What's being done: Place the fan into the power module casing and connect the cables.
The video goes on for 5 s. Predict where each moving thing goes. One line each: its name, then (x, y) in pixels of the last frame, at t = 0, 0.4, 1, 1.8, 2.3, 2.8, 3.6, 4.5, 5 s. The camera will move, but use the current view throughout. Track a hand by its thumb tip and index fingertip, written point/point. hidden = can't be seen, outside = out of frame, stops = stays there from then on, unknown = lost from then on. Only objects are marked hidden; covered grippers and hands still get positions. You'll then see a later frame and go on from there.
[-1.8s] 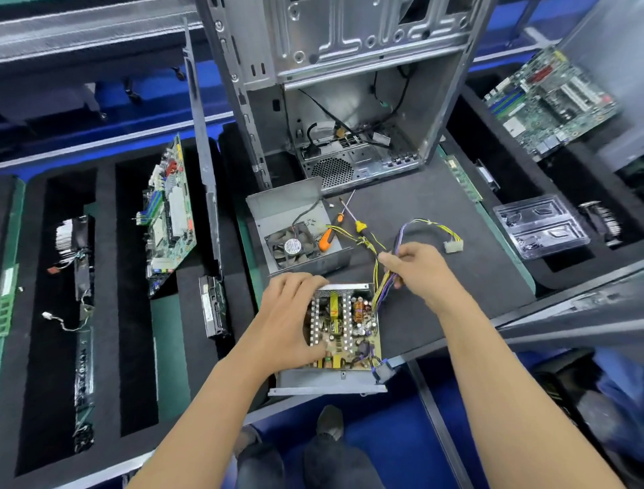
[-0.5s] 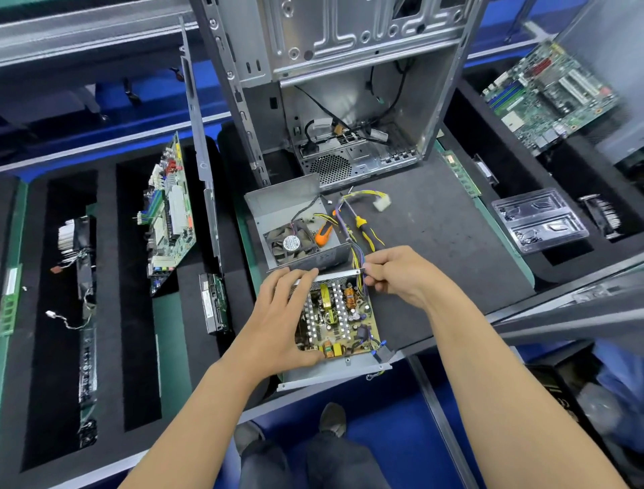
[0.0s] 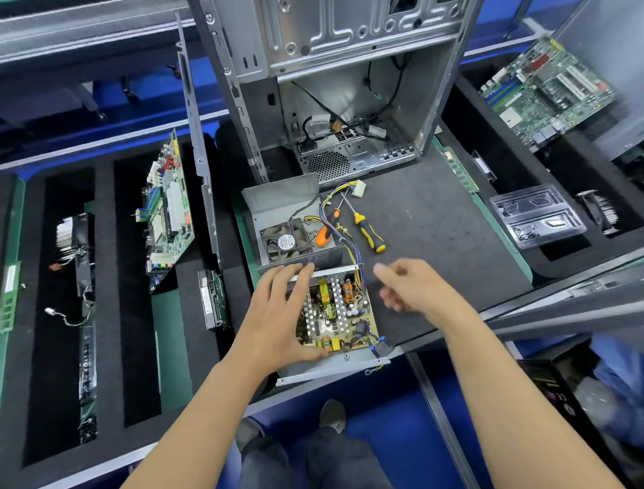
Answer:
left hand: (328, 354)/(305, 266) (333, 348)/(304, 261) (334, 349)/(304, 262) (341, 354)/(344, 353) (342, 365)/(361, 332) (334, 365)/(349, 347) (344, 387)/(341, 350) (295, 295)/(259, 256) (313, 337)/(266, 288)
right hand: (373, 265)/(377, 282) (367, 327)/(380, 342) (373, 302)/(376, 314) (357, 329)/(363, 320) (359, 339)/(365, 317) (356, 339)/(363, 324) (351, 342)/(360, 329) (354, 256)/(349, 252) (317, 306)/(344, 300)

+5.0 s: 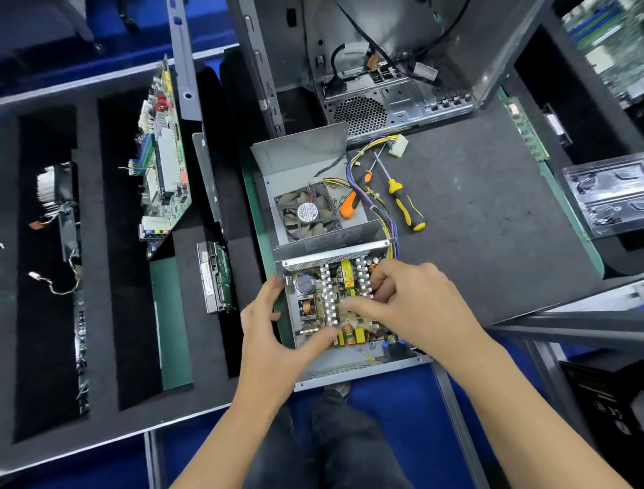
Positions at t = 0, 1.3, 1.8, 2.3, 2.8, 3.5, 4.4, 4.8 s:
multicolored cable bundle with white connectors: (364, 197) (364, 197) (364, 197) (364, 197) (364, 197) (364, 197) (376, 186) (388, 188)
black cooling fan: (307, 212) (307, 212) (307, 212) (307, 212) (307, 212) (307, 212) (306, 214) (295, 206)
orange and black screwdriver: (361, 187) (361, 187) (361, 187) (361, 187) (361, 187) (361, 187) (361, 187) (352, 196)
left hand: (336, 339)/(278, 272) (338, 339)/(280, 272) (341, 342)/(283, 257) (345, 337)/(304, 254) (380, 404)/(376, 349) (364, 368)/(375, 357) (300, 206)/(277, 206) (269, 209)/(262, 204)
right hand: (341, 299)/(374, 291) (350, 289)/(373, 294) (388, 252)/(398, 248) (404, 269)/(410, 270) (383, 344)/(392, 333) (385, 345)/(394, 343) (359, 176)/(352, 160) (361, 164)/(357, 151)

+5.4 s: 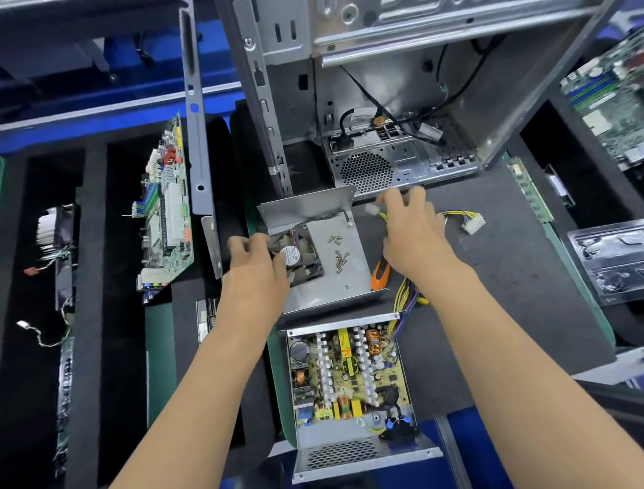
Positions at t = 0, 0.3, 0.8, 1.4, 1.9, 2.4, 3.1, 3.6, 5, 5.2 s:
black cooling fan: (290, 256) (290, 256) (281, 259) (280, 260) (281, 260) (280, 261) (275, 264) hidden (273, 279) (273, 279)
handful of small screws: (341, 260) (341, 260) (341, 260) (341, 260) (341, 260) (341, 260) (341, 260) (333, 230) (303, 254) (306, 253)
left hand: (281, 254)/(266, 244) (307, 254)/(312, 245) (295, 254)/(301, 254) (294, 255)/(302, 252) (297, 254)/(305, 252) (298, 257)/(306, 254) (305, 265)/(289, 250) (314, 209)/(336, 225) (296, 247)/(307, 244) (302, 228)/(319, 241)
right hand: (394, 238)/(385, 210) (348, 248)/(340, 238) (361, 245)/(356, 246) (355, 245)/(357, 230) (368, 226)/(367, 213) (366, 231)/(353, 211) (343, 234)/(349, 225) (333, 218)/(328, 220) (337, 250)/(327, 251) (327, 229)/(321, 230)

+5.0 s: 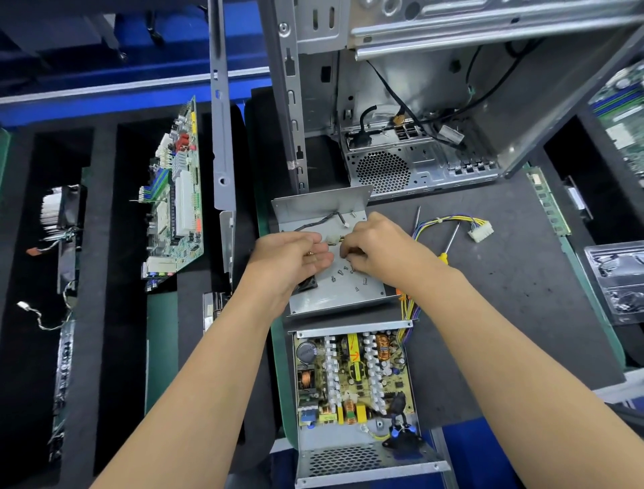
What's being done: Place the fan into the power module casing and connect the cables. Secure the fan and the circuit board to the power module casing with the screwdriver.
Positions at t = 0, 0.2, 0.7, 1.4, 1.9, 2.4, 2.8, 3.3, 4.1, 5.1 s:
orange and black screwdriver: (402, 291) (402, 291) (402, 291) (402, 291) (402, 291) (402, 291) (402, 291) (402, 291) (402, 291) (400, 254)
handful of small screws: (316, 253) (319, 253) (312, 251) hidden hidden (312, 253) (326, 270) (345, 302) (346, 327) (326, 344)
left hand: (308, 245)/(320, 243) (316, 226)/(332, 240) (303, 241)/(311, 236) (298, 247)/(305, 238) (298, 248)/(305, 240) (320, 242)/(327, 238) (320, 252)/(340, 258) (305, 258)/(357, 284) (355, 319)/(368, 321) (336, 335)/(339, 338)
right hand: (348, 251)/(337, 250) (341, 229)/(335, 230) (345, 242)/(342, 239) (331, 270)/(332, 264) (335, 267)/(327, 268) (351, 208)/(340, 206) (422, 229)/(412, 228) (357, 309)/(356, 300) (359, 311)/(352, 313) (394, 256)/(409, 242)

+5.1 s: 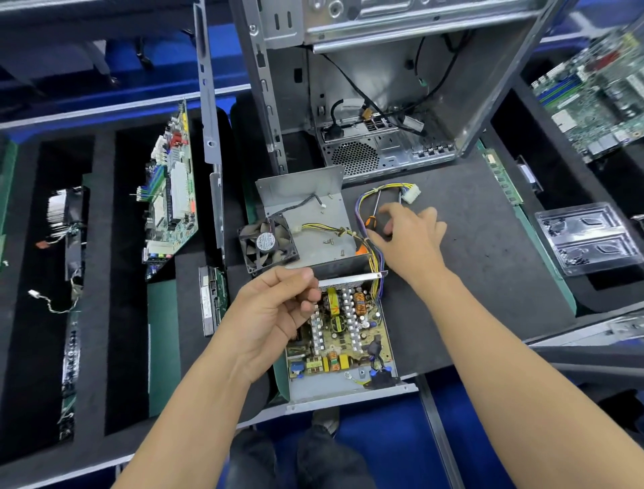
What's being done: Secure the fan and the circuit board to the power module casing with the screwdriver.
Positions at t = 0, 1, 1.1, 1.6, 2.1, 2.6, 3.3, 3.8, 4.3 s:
orange and black screwdriver: (371, 224) (417, 251) (427, 233) (426, 233) (448, 237) stops
yellow and black screwdriver: (404, 234) (404, 234) (404, 234) (404, 234) (412, 255) (381, 271) (379, 268) (384, 263) (422, 279)
left hand: (312, 276)/(313, 276) (309, 278)/(308, 278) (309, 281)/(306, 278) (299, 281)/(307, 275) (300, 286)/(306, 275) (290, 283)/(295, 272) (295, 286)/(296, 271) (307, 295)/(308, 280) (311, 317)/(322, 326)
right hand: (367, 228)/(380, 216) (430, 251)/(415, 241) (440, 237)/(428, 228) (394, 253)/(418, 246) (465, 229)/(432, 251) (421, 242)/(398, 269) (411, 232)/(418, 278) (391, 249)/(396, 247) (425, 262)/(437, 266)

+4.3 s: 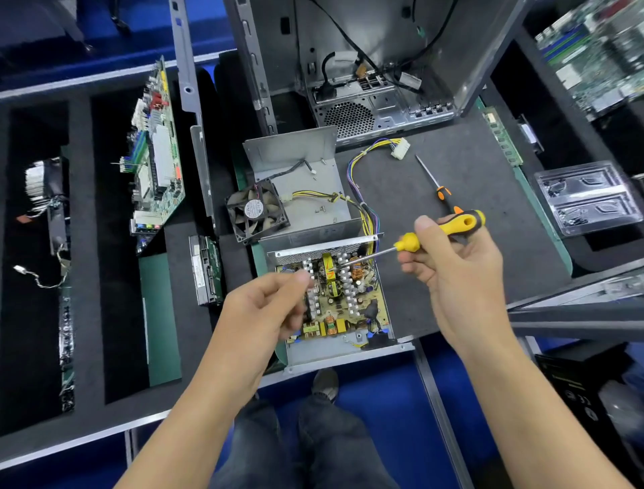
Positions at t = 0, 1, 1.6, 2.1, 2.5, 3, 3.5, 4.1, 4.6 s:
yellow and black screwdriver: (420, 238) (420, 290) (408, 301) (400, 306) (397, 308) (395, 310) (392, 310) (399, 311) (409, 306)
left hand: (306, 277)/(318, 288) (372, 375)/(344, 350) (374, 376)/(349, 345) (373, 376)/(353, 336) (373, 377)/(349, 338) (374, 379)/(348, 340) (372, 380)/(345, 344) (376, 378)/(352, 335) (370, 378)/(349, 334)
right hand: (423, 219)/(435, 224) (408, 284)/(434, 272) (392, 298)/(412, 283) (382, 306)/(403, 289) (382, 310)/(398, 291) (380, 313)/(396, 291) (375, 314)/(390, 292) (383, 312)/(401, 293) (394, 304)/(412, 287)

